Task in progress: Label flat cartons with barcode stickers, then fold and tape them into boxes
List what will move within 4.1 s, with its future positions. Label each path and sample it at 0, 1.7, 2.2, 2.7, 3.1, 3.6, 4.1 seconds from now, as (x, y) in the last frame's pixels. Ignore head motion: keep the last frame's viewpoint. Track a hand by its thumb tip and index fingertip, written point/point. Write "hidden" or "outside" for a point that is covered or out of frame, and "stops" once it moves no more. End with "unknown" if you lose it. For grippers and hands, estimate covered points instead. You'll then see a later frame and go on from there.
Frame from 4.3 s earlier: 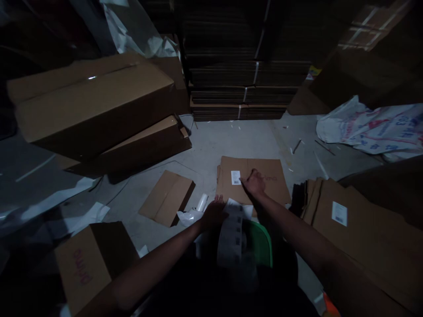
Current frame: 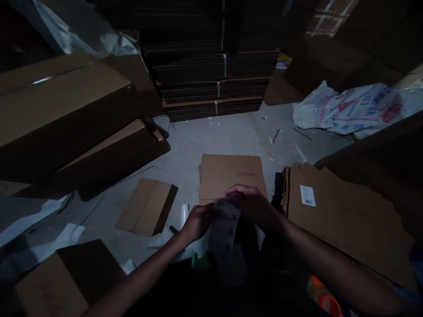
strip of barcode stickers: (224, 229) (215, 229) (214, 225) (218, 227) (215, 235) (211, 241) (210, 233)
flat brown carton: (232, 177) (232, 177) (231, 178) (272, 156) (330, 215) stops
white barcode sticker: hidden (214, 176) (214, 175) (246, 176) (304, 198) stops
left hand: (218, 211)/(218, 212) (208, 216)/(207, 205) (207, 216)/(205, 198) (210, 219)/(212, 210) (206, 227)/(209, 223) (209, 218)/(208, 222) (201, 224)/(199, 212)
right hand: (228, 201)/(226, 195) (218, 174)/(219, 175) (253, 186)/(262, 181) (297, 154)/(302, 148) (213, 210)/(210, 206) (214, 213)/(214, 214) (213, 181)/(216, 185)

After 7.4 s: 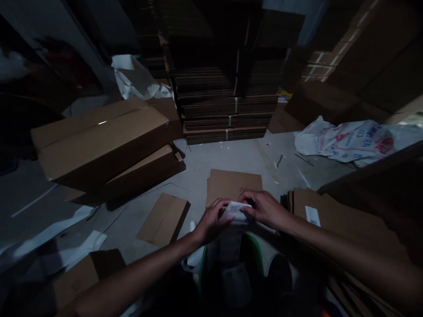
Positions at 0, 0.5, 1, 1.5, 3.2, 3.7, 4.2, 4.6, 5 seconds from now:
strip of barcode stickers: (233, 225) (220, 236) (221, 239) (227, 237) (227, 244) (225, 236) (225, 234) (227, 241) (227, 239)
flat brown carton: (235, 188) (235, 188) (235, 188) (235, 188) (235, 188) (250, 174) (254, 175) (240, 188) (239, 187)
white barcode sticker: hidden hidden hidden (241, 195) (222, 191) (230, 185) (233, 185) (222, 201) (219, 200)
left hand: (235, 219)/(234, 207) (221, 219)/(218, 226) (220, 220)/(218, 226) (222, 215)/(218, 216) (220, 227)/(219, 226) (219, 225)/(217, 228) (217, 223)/(214, 229) (224, 228)/(223, 229) (223, 229)/(219, 232)
right hand: (244, 210)/(239, 207) (225, 215)/(226, 219) (229, 214)/(228, 216) (245, 193)/(247, 194) (245, 191)/(251, 186) (283, 169)/(286, 167) (292, 175)/(295, 173) (275, 185)/(276, 185) (270, 185)/(275, 182)

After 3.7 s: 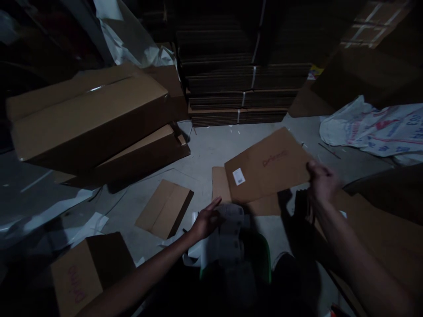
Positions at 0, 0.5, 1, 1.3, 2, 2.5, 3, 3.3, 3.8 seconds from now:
strip of barcode stickers: (230, 232) (230, 231) (232, 238) (231, 237) (230, 238) (229, 244) (228, 248) (228, 249) (227, 245)
flat brown carton: (268, 166) (270, 166) (251, 179) (250, 179) (370, 243) stops
white barcode sticker: (239, 176) (242, 176) (228, 192) (224, 192) (338, 222) stops
white barcode sticker: hidden hidden hidden hidden hidden hidden hidden (239, 195) (235, 185)
left hand: (223, 220)/(221, 223) (221, 218)/(217, 224) (229, 224)/(228, 224) (228, 226)/(223, 228) (221, 225)/(222, 224) (229, 216)/(223, 225) (232, 224)/(232, 211) (226, 231)/(222, 232) (225, 230)/(218, 235)
right hand: (312, 161)/(315, 158) (320, 169)/(323, 167) (294, 179)/(294, 178) (289, 179)/(294, 176) (237, 220)/(231, 208) (232, 215)/(232, 215) (229, 217)/(231, 220) (242, 195)/(244, 196) (237, 182)/(238, 185)

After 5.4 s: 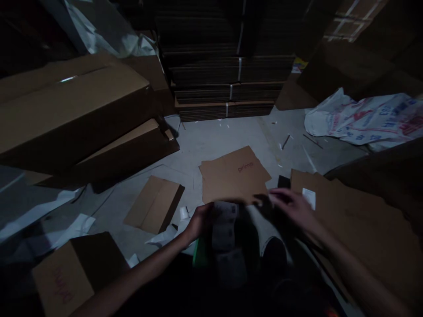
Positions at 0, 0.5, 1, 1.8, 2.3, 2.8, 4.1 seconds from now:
flat brown carton: (235, 173) (235, 173) (235, 173) (235, 173) (248, 168) (260, 164) (335, 215)
white barcode sticker: hidden hidden (223, 182) (219, 176) (232, 168) (245, 161) (305, 198)
left hand: (222, 212)/(215, 216) (219, 210)/(216, 216) (212, 219)/(212, 221) (209, 219)/(206, 226) (208, 219)/(203, 226) (211, 221)/(204, 227) (218, 210)/(221, 202)
right hand: (256, 200)/(253, 195) (218, 206)/(219, 209) (225, 180)/(226, 182) (221, 181)/(226, 176) unknown

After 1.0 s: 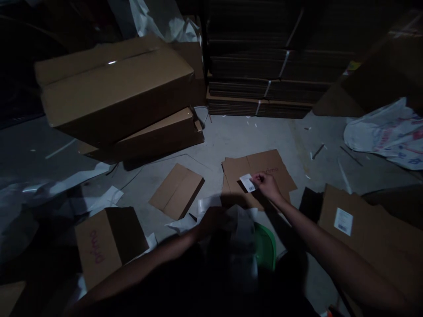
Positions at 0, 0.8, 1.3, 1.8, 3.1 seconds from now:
flat brown carton: (259, 175) (259, 175) (274, 173) (290, 170) (391, 247)
white barcode sticker: (248, 182) (242, 175) (257, 169) (271, 164) (349, 219)
left hand: (232, 217)/(230, 219) (229, 217)/(225, 223) (229, 217)/(223, 222) (232, 219)/(224, 223) (240, 209)/(244, 202)

